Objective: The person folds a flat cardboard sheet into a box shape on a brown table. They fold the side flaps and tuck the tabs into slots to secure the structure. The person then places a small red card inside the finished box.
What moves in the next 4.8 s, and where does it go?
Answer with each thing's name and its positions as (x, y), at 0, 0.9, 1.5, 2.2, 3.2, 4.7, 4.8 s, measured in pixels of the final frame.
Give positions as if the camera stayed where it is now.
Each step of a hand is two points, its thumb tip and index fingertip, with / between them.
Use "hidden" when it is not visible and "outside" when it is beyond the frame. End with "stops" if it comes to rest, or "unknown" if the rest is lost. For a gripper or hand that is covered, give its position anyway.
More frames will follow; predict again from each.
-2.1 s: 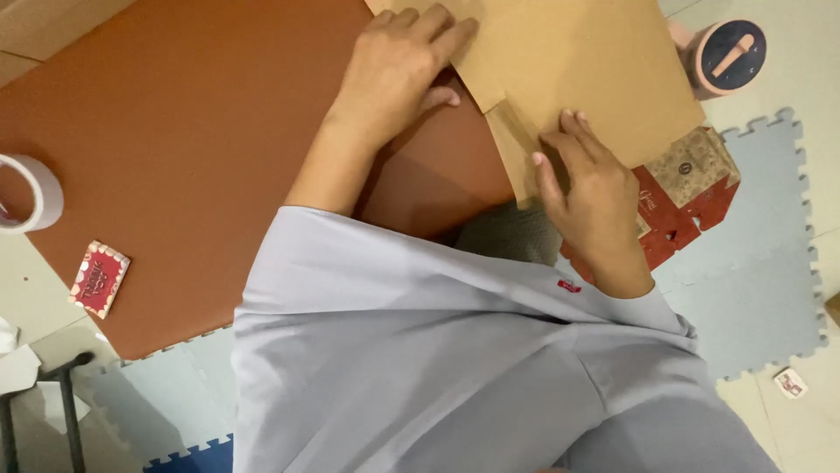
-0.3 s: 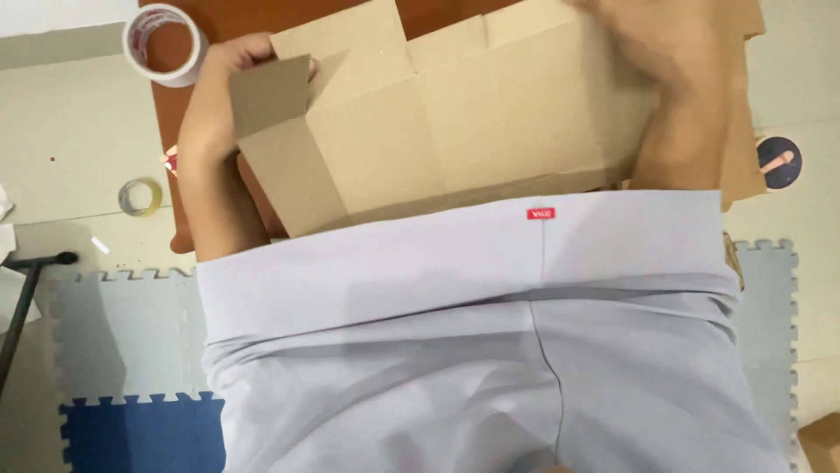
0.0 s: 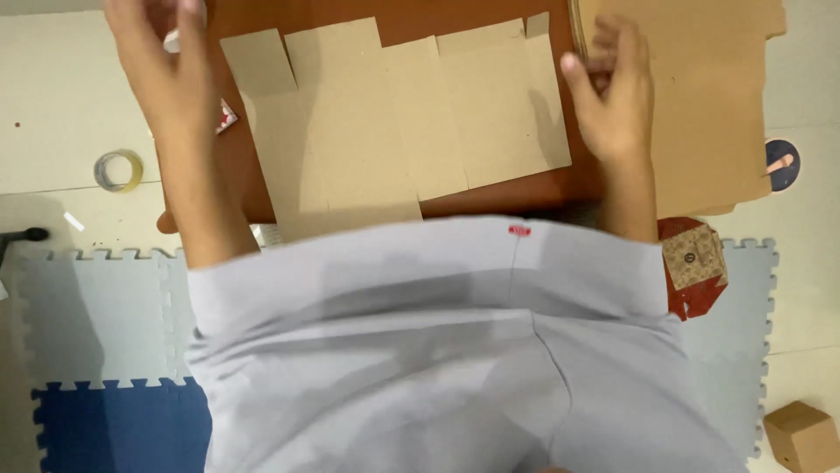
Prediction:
brown cardboard box blank: (394, 121) (412, 107) (403, 121) (397, 107) (386, 122) stops
left hand: (197, 22)/(182, 3) (341, 211)/(360, 184) (396, 230)/(371, 185) (512, 92)/(516, 41) (481, 179)/(475, 133) (446, 166)/(450, 135) (446, 167)/(451, 146)
right hand: (567, 61)/(598, 26) (558, 165)/(559, 143) (544, 171)/(538, 147) (522, 184)/(530, 151) (527, 185)/(528, 152) (532, 161)/(541, 164) (535, 158)/(538, 164)

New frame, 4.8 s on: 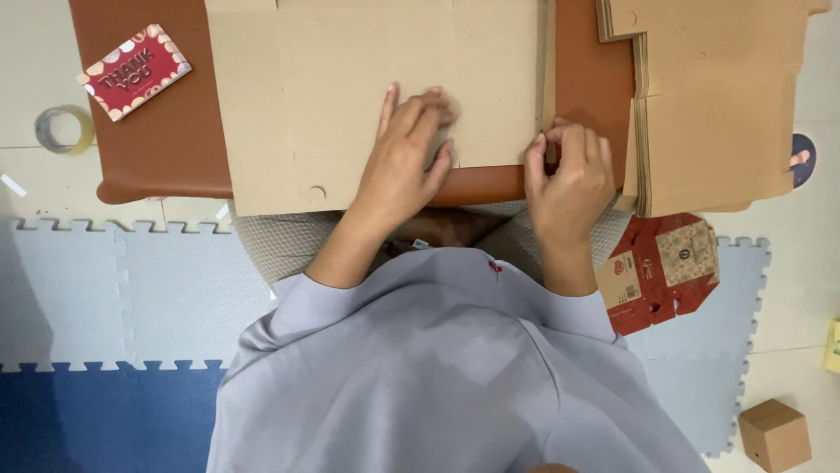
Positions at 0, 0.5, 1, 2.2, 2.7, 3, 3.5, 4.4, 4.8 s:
brown cardboard box blank: (381, 85) (377, 87) (370, 87) (338, 87) (325, 93) (332, 90) (322, 88) (415, 80) (421, 66)
left hand: (445, 143)/(452, 118) (464, 149)/(452, 132) (434, 140)/(432, 79) (363, 101)/(367, 83) (358, 103)/(362, 85) (357, 107)/(363, 84) (273, 219)/(231, 134) (461, 197)/(460, 177) (364, 192)/(350, 125)
right hand: (546, 138)/(549, 144) (549, 132)/(555, 129) (511, 123)/(536, 105) (419, 97)/(422, 38) (420, 194)/(418, 141) (420, 102)/(425, 58) (384, 179)/(378, 105) (483, 194)/(472, 156) (508, 153)/(506, 152)

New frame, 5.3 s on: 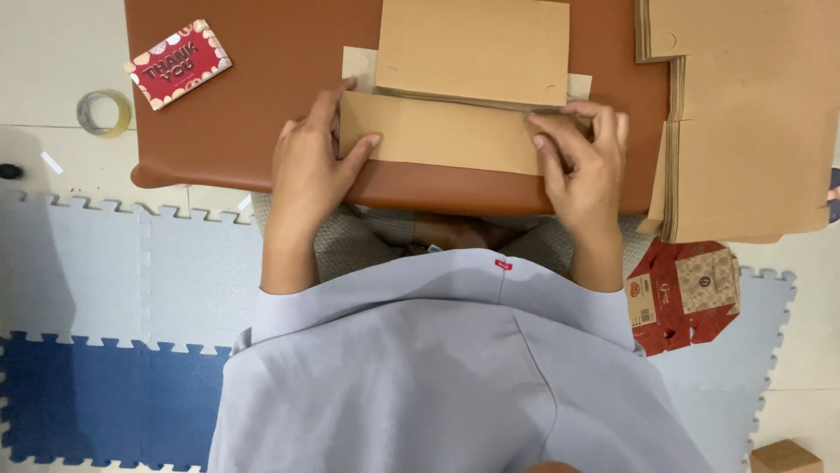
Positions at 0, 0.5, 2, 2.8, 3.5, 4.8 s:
brown cardboard box blank: (466, 92) (461, 102) (461, 76) (461, 127) (465, 100) (449, 51)
left hand: (372, 138)/(351, 88) (373, 137)/(358, 99) (414, 214)/(402, 101) (360, 214)/(376, 204) (370, 100)/(342, 70) (366, 164)/(350, 94)
right hand: (541, 132)/(535, 116) (406, 178)/(389, 147) (491, 218)/(499, 133) (551, 226)/(532, 214) (449, 173)/(475, 112) (523, 151)/(516, 133)

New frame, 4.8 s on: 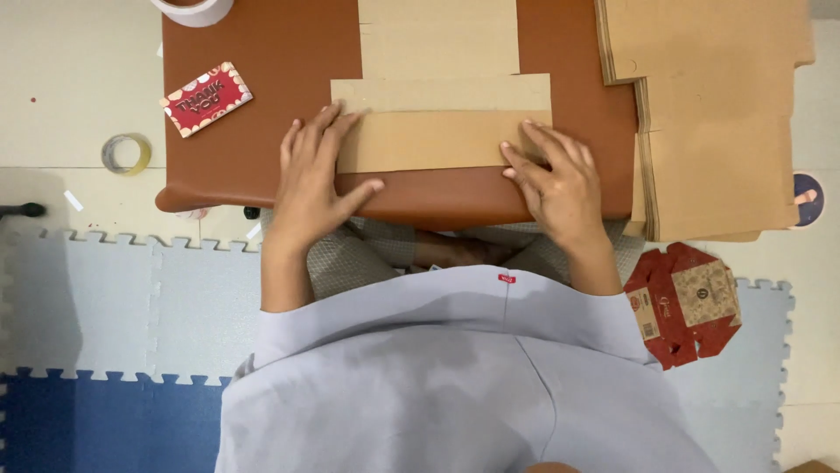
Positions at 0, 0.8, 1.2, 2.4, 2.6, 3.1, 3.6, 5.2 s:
brown cardboard box blank: (440, 79) (450, 90) (449, 97) (442, 93) (442, 94) (442, 94) (423, 90) (427, 86)
left hand: (370, 178)/(356, 117) (395, 197)/(407, 186) (457, 185)/(445, 158) (479, 163)/(458, 126) (477, 164)/(457, 129) (475, 167)/(456, 131) (478, 169)/(448, 110) (477, 170)/(468, 135)
right hand: (510, 163)/(503, 147) (542, 191)/(519, 194) (511, 228)/(492, 229) (516, 158)/(560, 110) (530, 138)/(570, 88) (565, 130)/(585, 85) (525, 133)/(511, 100) unknown

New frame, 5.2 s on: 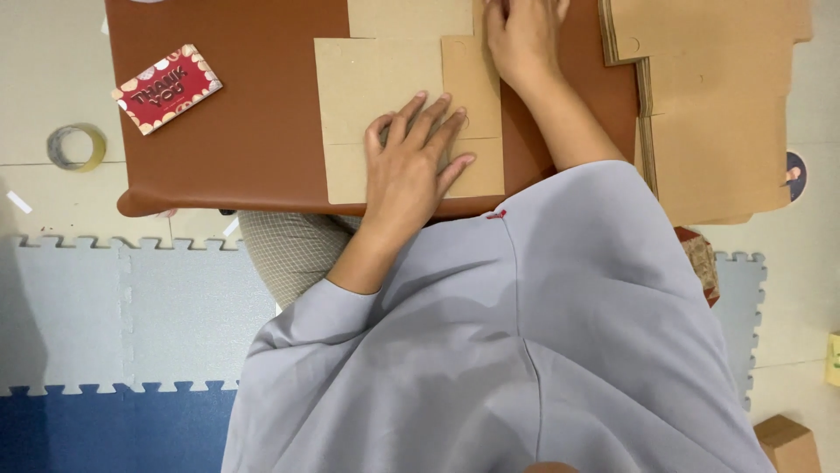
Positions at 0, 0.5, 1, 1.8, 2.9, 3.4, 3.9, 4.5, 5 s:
brown cardboard box blank: (413, 59) (411, 50) (409, 55) (420, 74) (425, 73) (443, 75) (456, 68) stops
left hand: (471, 152)/(460, 114) (474, 148)/(461, 110) (472, 154)/(461, 115) (376, 199)/(330, 178) (413, 207)/(382, 169) (433, 217)/(400, 167) (442, 171)/(431, 113) (394, 93)/(370, 21) (399, 46)/(398, 23)

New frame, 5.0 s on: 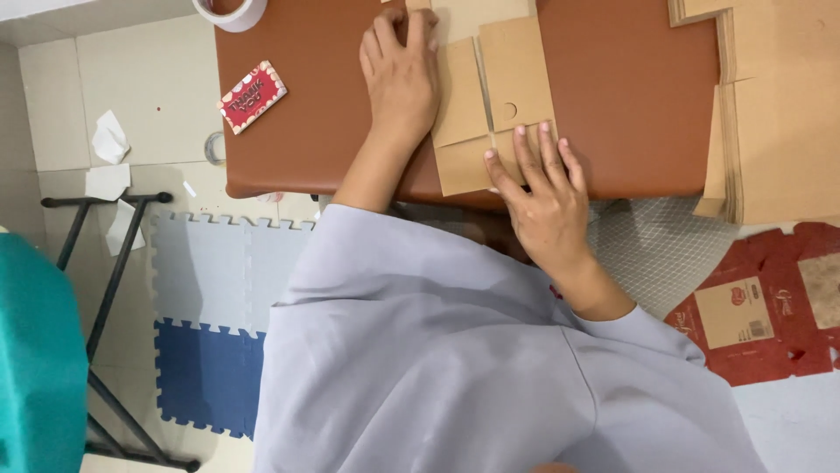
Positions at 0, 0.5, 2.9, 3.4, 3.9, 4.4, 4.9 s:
brown cardboard box blank: (479, 59) (468, 74) (461, 43) (455, 70) (468, 70) (462, 86) (453, 90)
left hand: (429, 43)/(429, 22) (425, 72)/(423, 65) unknown
right hand: (501, 174)/(487, 152) (519, 202)/(486, 187) outside (584, 240)/(614, 163) (648, 141)/(672, 110) (598, 164)/(604, 169) (552, 169)/(559, 173)

